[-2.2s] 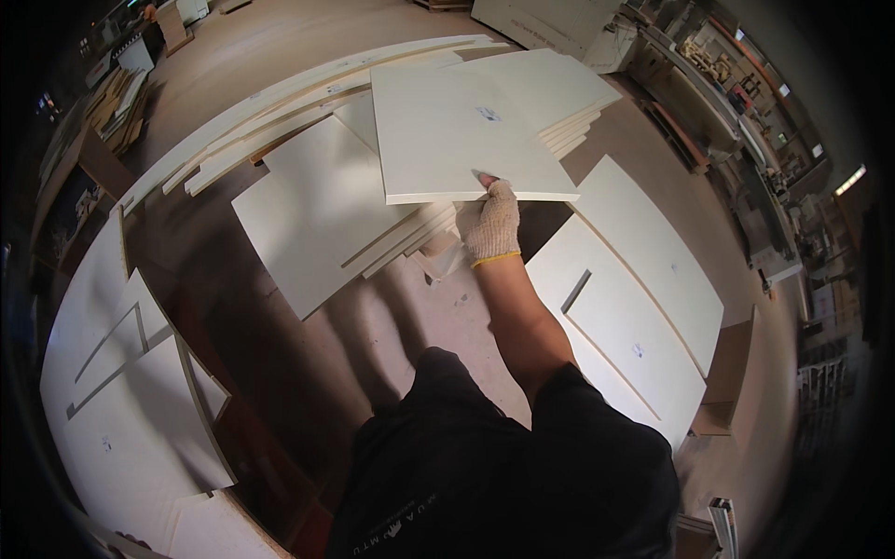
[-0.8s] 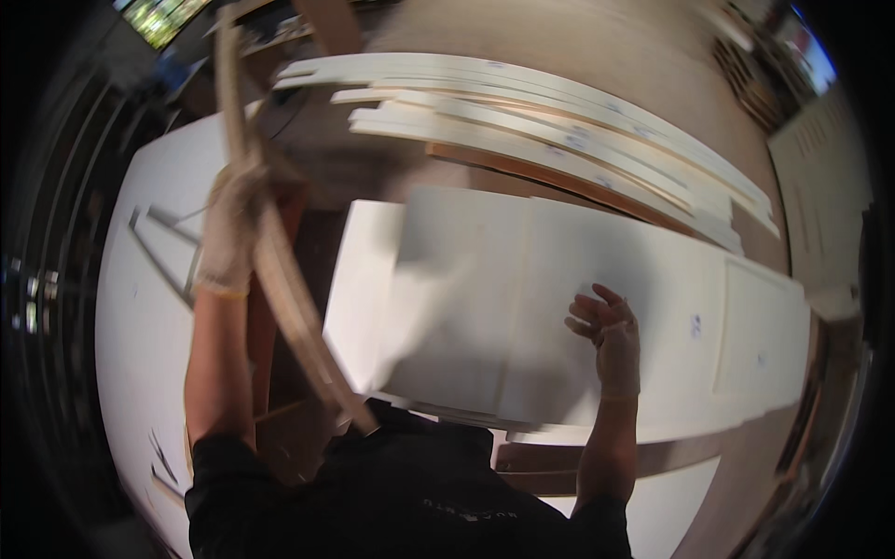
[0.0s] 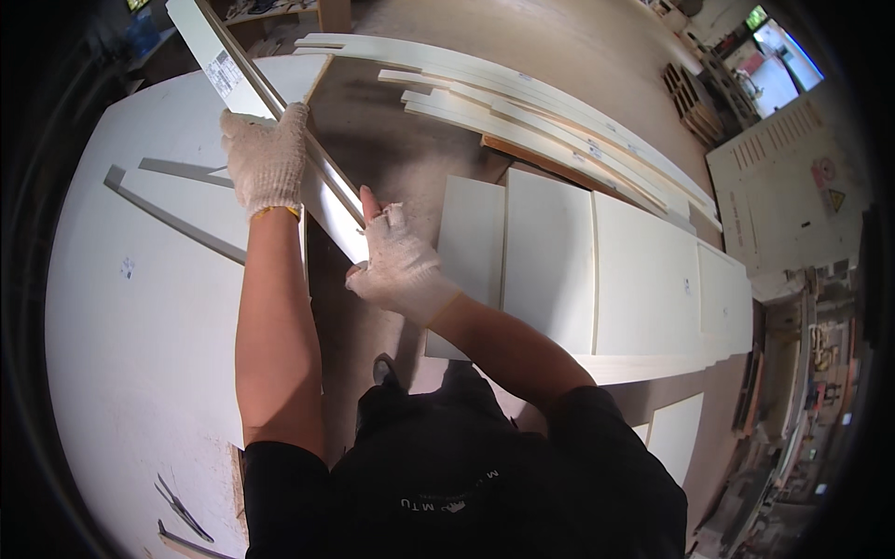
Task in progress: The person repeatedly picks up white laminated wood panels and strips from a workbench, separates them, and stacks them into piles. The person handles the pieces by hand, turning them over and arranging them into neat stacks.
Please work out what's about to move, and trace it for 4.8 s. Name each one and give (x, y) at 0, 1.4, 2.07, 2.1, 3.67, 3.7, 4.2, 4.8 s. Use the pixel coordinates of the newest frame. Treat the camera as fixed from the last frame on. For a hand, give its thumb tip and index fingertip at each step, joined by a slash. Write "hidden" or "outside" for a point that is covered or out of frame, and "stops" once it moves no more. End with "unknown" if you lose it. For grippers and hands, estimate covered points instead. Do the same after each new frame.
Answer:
pair of short white strips: (280, 140) (560, 123) (564, 127) (564, 126) hidden hidden hidden hidden
large white laminated panel: (157, 314) hidden hidden hidden (148, 344) (142, 349) (108, 389) (109, 427)
medium white laminated panel: (189, 207) (189, 207) (189, 207) (189, 207) (189, 207) (189, 207) (201, 246) (174, 345)
left hand: (306, 111)/(233, 117) (563, 122)/(566, 114) (562, 121)/(563, 110) (562, 120)/(562, 108) (219, 450)/(232, 437) (212, 457)/(218, 441) (143, 488)/(151, 472) (147, 496)/(151, 487)
right hand: (355, 271)/(376, 190) (601, 246)/(607, 243) (600, 247)/(618, 241) (601, 245)/(618, 241) (277, 202)/(289, 172) (271, 201)/(285, 171) (244, 249)/(250, 213) (309, 447)/(299, 434)

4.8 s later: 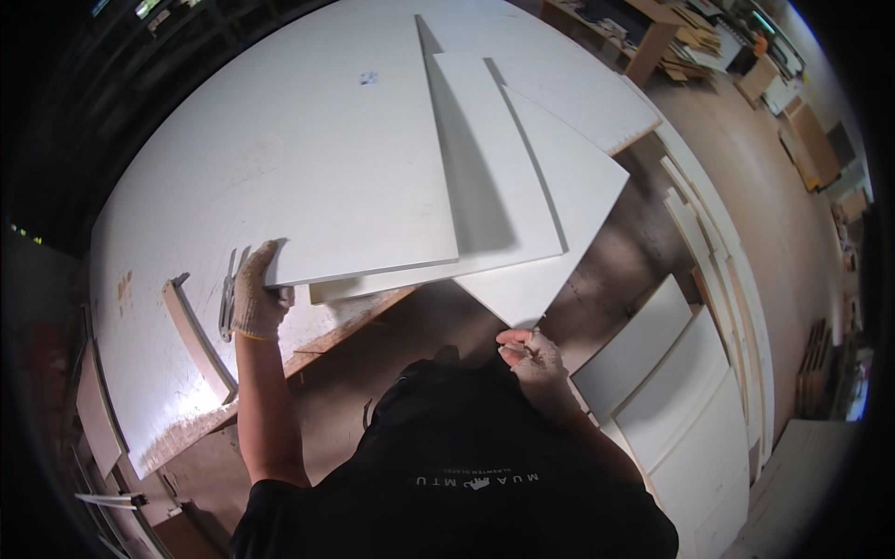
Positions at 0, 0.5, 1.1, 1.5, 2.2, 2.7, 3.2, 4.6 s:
large white laminated panel: (361, 161) (380, 134) (380, 112) (425, 76) (398, 68) (404, 64) (343, 97) (375, 60)
medium white laminated panel: (482, 189) (480, 200) (497, 198) (594, 198) (739, 407) (710, 479) hidden (644, 424)
left hand: (268, 241)/(283, 241) (285, 200)/(300, 205) (284, 166)/(296, 172) (329, 125)/(339, 135) (345, 143)/(350, 146) (355, 149)/(361, 158) (326, 156)/(328, 182) (396, 91)/(388, 88)
right hand: (506, 353)/(504, 338) (407, 284)/(394, 289) (445, 254)/(434, 249) (596, 263)/(590, 253) (687, 440)/(692, 433) (693, 459)/(697, 458) (550, 216)/(546, 208) (422, 197)/(425, 214)

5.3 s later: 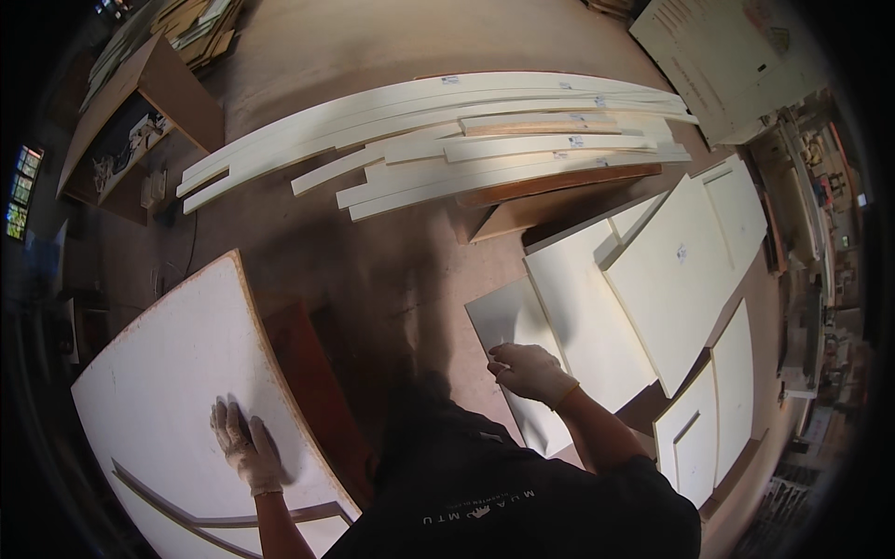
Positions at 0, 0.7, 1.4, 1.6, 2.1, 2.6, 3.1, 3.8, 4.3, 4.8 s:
pair of short white strips: (538, 123) (538, 123) (538, 123) (538, 123) (538, 123) (538, 123) (538, 123) (538, 123) (533, 150) (530, 135)
long white strip: (461, 124) (461, 124) (497, 118) (493, 120) (492, 92) (485, 87) (484, 80) (495, 72) stops
left hand: (250, 418)/(234, 403) (341, 174)/(334, 145) (361, 190)/(362, 159) (357, 195)/(357, 174) (333, 151)/(333, 131) (319, 142)/(326, 120) (328, 139)/(335, 118) (376, 140)/(380, 108) (479, 164)/(488, 132) (479, 165)/(487, 131)
right hand: (492, 366)/(494, 353) (465, 269)/(464, 267) (414, 190)/(421, 194) (446, 158)/(452, 163) (537, 95)/(556, 109) (527, 89)/(541, 101) (533, 84)/(545, 99) (539, 122)/(549, 123) (552, 147)/(569, 145) (555, 124)/(576, 133)

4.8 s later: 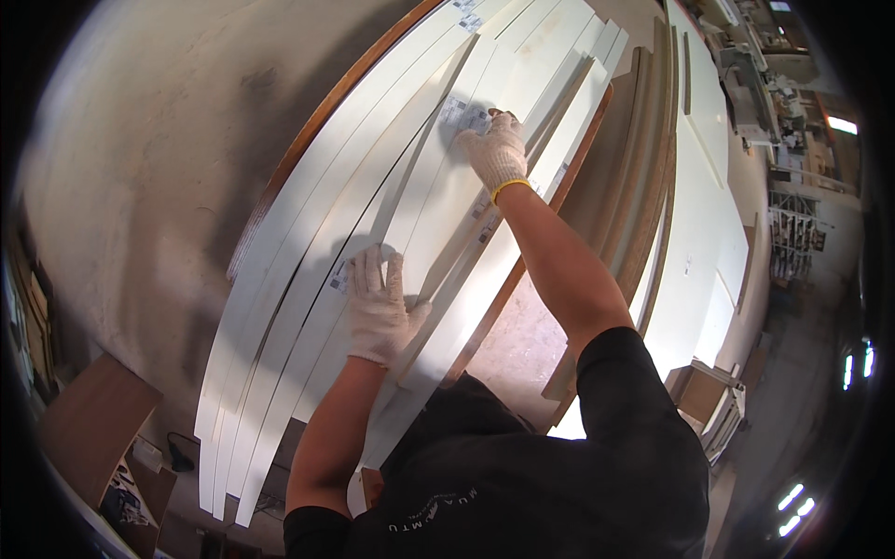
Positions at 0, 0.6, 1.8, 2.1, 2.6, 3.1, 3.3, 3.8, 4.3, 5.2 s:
pair of short white strips: (434, 168) (417, 165) (395, 148) stops
labeled white strip: (496, 217) (496, 217) (476, 185) (440, 178) (403, 174) stops
labeled white strip: hidden hidden hidden (479, 208) (470, 171) (420, 176) stops
left hand: (422, 306)/(395, 256) (392, 287)/(375, 240) (422, 302)/(416, 253) (393, 281)/(389, 240) (423, 294)/(422, 265) (387, 281)/(384, 272) (390, 278)/(388, 270) (390, 269)/(388, 259) (383, 251)/(374, 243) (371, 211)/(357, 200)
right hand: (464, 135)/(494, 118) (420, 119)/(471, 93) (490, 141)/(532, 126) (470, 116)/(505, 100) (479, 149)/(503, 135) (404, 225)/(404, 207) (422, 245)/(422, 229) (442, 289)/(441, 279) (476, 312)/(477, 304) (390, 231)/(388, 223)

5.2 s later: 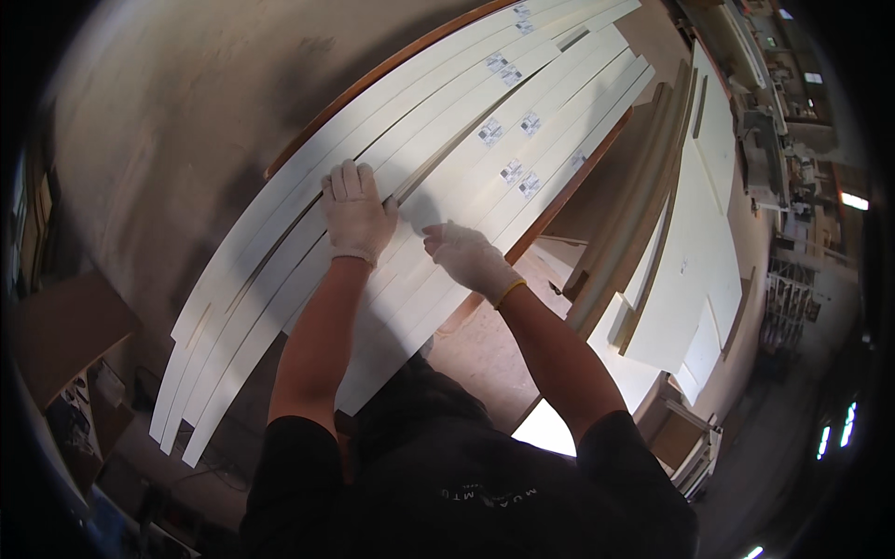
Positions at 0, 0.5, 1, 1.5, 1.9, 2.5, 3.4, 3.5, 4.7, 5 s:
pair of short white strips: (450, 112) (449, 108) (489, 136) (592, 160) (649, 192) (596, 202) (474, 197) (471, 187) (535, 125) hidden
labeled white strip: (468, 154) (468, 154) (469, 147) (471, 139) (460, 136) (427, 106) (430, 100) (430, 100) hidden hidden
left hand: (392, 203)/(370, 169) (386, 204)/(369, 160) (462, 257)/(444, 203) (460, 214)/(442, 165) (460, 176)/(441, 134) (431, 150)/(414, 117) (390, 288)/(394, 224) (396, 277)/(398, 214) (471, 254)/(471, 212) (560, 337)/(587, 316)
right hand: (430, 246)/(425, 232) (406, 173)/(402, 171) (478, 105)/(528, 111) (593, 196)/(620, 150) (607, 282)/(660, 222) (577, 327)/(631, 246) (495, 174)/(463, 148) (496, 167)/(467, 138) (570, 490)/(575, 488) (542, 513)/(554, 511)

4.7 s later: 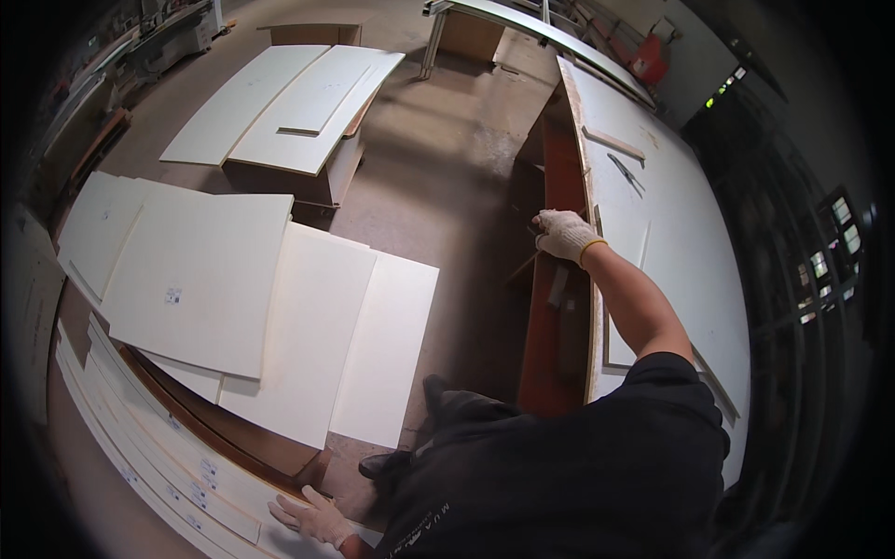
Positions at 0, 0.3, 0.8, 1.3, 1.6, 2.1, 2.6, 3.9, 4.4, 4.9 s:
left hand: (300, 485)/(273, 494) (330, 386)/(297, 368) (356, 318)/(337, 296) (423, 265)/(405, 254) (410, 202)/(392, 202) (309, 345)/(322, 378) (257, 371)/(273, 409) (192, 228)/(174, 243) (371, 42)/(366, 30) (433, 40)/(435, 34)
right hand: (541, 244)/(540, 227) (583, 250)/(582, 227) (583, 274)/(584, 247) (558, 161)/(540, 147) (533, 131)/(521, 125) (446, 111)/(431, 113) (309, 241)/(303, 259) outside outside (557, 51)/(560, 39)

